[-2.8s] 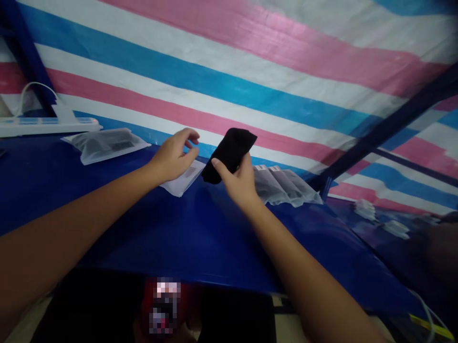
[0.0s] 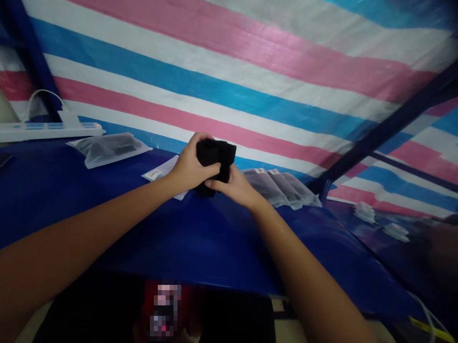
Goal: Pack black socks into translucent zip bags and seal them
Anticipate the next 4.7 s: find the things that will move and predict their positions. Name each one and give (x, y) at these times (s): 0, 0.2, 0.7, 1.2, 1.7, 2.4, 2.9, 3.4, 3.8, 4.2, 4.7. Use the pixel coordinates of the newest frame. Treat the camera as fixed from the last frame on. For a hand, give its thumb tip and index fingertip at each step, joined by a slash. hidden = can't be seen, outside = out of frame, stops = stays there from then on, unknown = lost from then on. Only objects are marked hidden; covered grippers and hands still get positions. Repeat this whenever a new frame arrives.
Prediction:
folded black socks: (215, 165) (214, 164) (209, 174) (219, 172) (228, 162) (225, 167) (219, 165) (220, 163) (227, 172) (215, 174) (221, 169)
translucent zip bag: (170, 174) (170, 174) (170, 174) (170, 174) (170, 174) (170, 174) (170, 174) (170, 174) (170, 174) (181, 177) (188, 163)
left hand: (214, 165)/(213, 142) (214, 163)/(211, 141) (214, 154)/(215, 158) (214, 165)/(212, 165) (213, 177)/(215, 164) (212, 182)/(212, 167) (211, 181)/(217, 154) (216, 175)/(216, 157) (199, 186)/(189, 177) (195, 179)/(189, 181) (203, 171)/(198, 177)
right hand: (204, 184)/(208, 159) (199, 184)/(207, 157) (207, 171)/(204, 165) (220, 163)/(215, 166) (210, 165)/(216, 154) (213, 163)/(212, 161) (202, 169)/(205, 163) (207, 163)/(211, 158) (229, 161)/(225, 164) (219, 163)/(211, 167) (220, 161)/(219, 162)

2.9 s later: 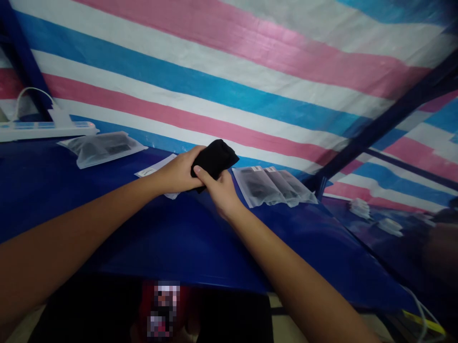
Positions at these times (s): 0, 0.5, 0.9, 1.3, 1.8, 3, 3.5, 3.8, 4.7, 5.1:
folded black socks: (214, 163) (216, 162) (223, 170) (210, 173) (217, 167) (216, 162) (218, 161) (218, 161) (224, 160) (223, 160)
translucent zip bag: (163, 173) (163, 173) (163, 173) (174, 176) (180, 162) (181, 161) (184, 174) (179, 175) (182, 170) (176, 164)
left hand: (206, 179)/(212, 152) (211, 174)/(211, 155) (195, 184)/(185, 175) (190, 178)/(184, 180) (198, 170)/(193, 176) (192, 164)/(194, 158) (200, 168)/(196, 164) (197, 168)/(196, 163) (202, 162)/(199, 160) (203, 158)/(203, 157)
right hand: (197, 168)/(200, 161) (202, 162)/(206, 157) (224, 159)/(221, 162) (214, 162)/(207, 166) (215, 159)/(215, 160) (202, 170)/(214, 157) (225, 151)/(209, 154) (219, 153)/(212, 154) (213, 157)/(216, 152) (216, 152)/(212, 151)

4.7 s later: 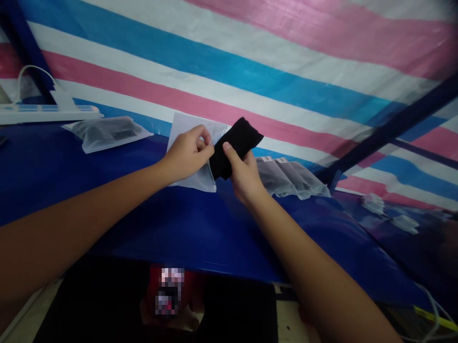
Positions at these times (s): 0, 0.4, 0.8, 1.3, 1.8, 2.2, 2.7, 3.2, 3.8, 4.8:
folded black socks: (235, 148) (234, 147) (230, 147) (230, 146) (223, 144) (225, 143) (211, 149) (214, 155) (211, 154) (210, 157)
translucent zip bag: (195, 152) (190, 144) (195, 142) (198, 144) (196, 143) (197, 142) (196, 138) (200, 139) (202, 147) (205, 146)
left hand: (211, 149)/(209, 147) (213, 145)/(213, 143) (213, 142)/(211, 144) (208, 143)/(207, 145) (199, 122)/(206, 120) (199, 113)/(206, 115) (194, 119)/(202, 122) (199, 136)/(216, 138) (195, 135)/(213, 138) (194, 134)/(202, 137)
right hand: (224, 143)/(226, 139) (229, 138)/(223, 137) (224, 140)/(220, 136) (217, 145)/(222, 143) (204, 157)/(224, 136) (207, 159)/(224, 133) (211, 164)/(217, 132) (206, 171)/(219, 128) (212, 168)/(210, 135) (220, 173)/(207, 143)

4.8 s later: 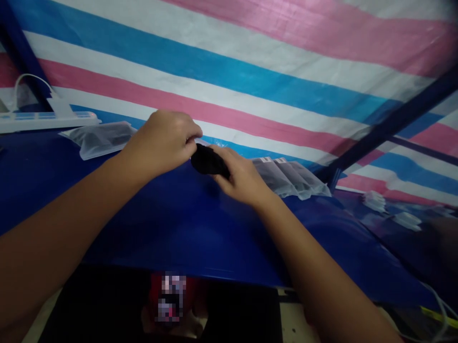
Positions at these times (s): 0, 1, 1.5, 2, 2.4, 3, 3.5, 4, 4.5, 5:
folded black socks: (209, 160) (213, 155) (212, 152) (215, 150) (216, 147) (213, 144) (214, 147) (210, 150) (205, 159) (214, 160)
translucent zip bag: (203, 150) (212, 147) (203, 143) (204, 143) (207, 141) (204, 135) (205, 135) (208, 143) (203, 150) (200, 141)
left hand: (192, 138)/(200, 141) (197, 139)/(207, 141) (196, 136)/(196, 128) (196, 141)/(192, 150) (199, 141)/(194, 151) (199, 137)/(197, 148) (202, 144)/(199, 154) (193, 142)/(200, 138) (193, 150)/(199, 147) (201, 149)/(211, 152)
right hand: (219, 176)/(205, 146) (221, 168)/(213, 137) (224, 168)/(215, 132) (224, 166)/(218, 129) (224, 163)/(221, 124) (219, 162)/(218, 128) (219, 163)/(218, 130) (221, 163)/(209, 140) (216, 168)/(207, 151) (216, 168)/(210, 148)

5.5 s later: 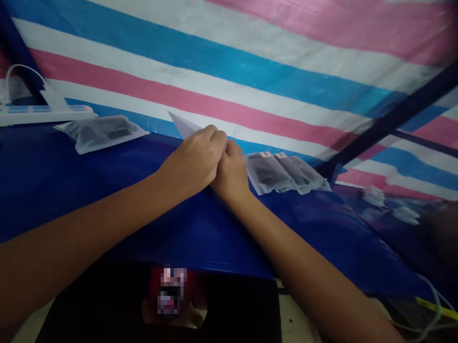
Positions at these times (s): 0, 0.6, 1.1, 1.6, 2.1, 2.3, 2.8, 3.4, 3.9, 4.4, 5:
folded black socks: (212, 152) (212, 150) (222, 149) (227, 152) (223, 157) (222, 158) (224, 159) (215, 162) (217, 162) (213, 161) (213, 158)
translucent zip bag: (195, 136) (200, 139) (207, 126) (221, 137) (220, 144) (219, 148) (220, 148) (213, 157) (214, 157) (212, 152) (206, 152)
left hand: (212, 150)/(221, 155) (201, 143)/(205, 136) (218, 150)/(230, 138) (215, 161)/(216, 153) (207, 163)/(209, 161) (208, 166)/(209, 163) (207, 163)/(212, 165) (196, 168)/(200, 166) (190, 168)/(197, 168) (203, 163)/(204, 160) (204, 169)/(204, 171)
right hand: (213, 158)/(210, 152) (212, 159)/(207, 139) (215, 152)/(216, 148) (234, 149)/(236, 147) (231, 153)/(233, 152) (230, 155)/(231, 154) (231, 155)/(233, 154) (217, 165)/(215, 152) (224, 162)/(224, 156) (223, 166)/(226, 168) (225, 163)/(223, 163)

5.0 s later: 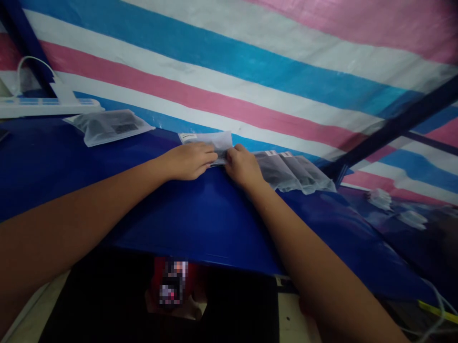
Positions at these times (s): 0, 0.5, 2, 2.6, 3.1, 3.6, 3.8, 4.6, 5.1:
folded black socks: (218, 154) (214, 154) (214, 154) (209, 161) (208, 162) (211, 159) (212, 159) (213, 154) (217, 150)
left hand: (208, 165)/(208, 168) (197, 163)/(204, 160) (202, 142)/(206, 142) (210, 151)/(213, 155) (209, 155)/(216, 155) (194, 155)/(200, 154) (195, 159)/(200, 158) (194, 151)/(197, 148) (195, 146)/(197, 139)
right hand: (229, 160)/(227, 160) (230, 164)/(223, 149) (228, 151)/(229, 156) (216, 159)/(208, 154) (214, 159)/(210, 159) (222, 161)/(216, 154) (220, 163)/(214, 155) (226, 156)/(226, 157) (242, 148)/(239, 141)

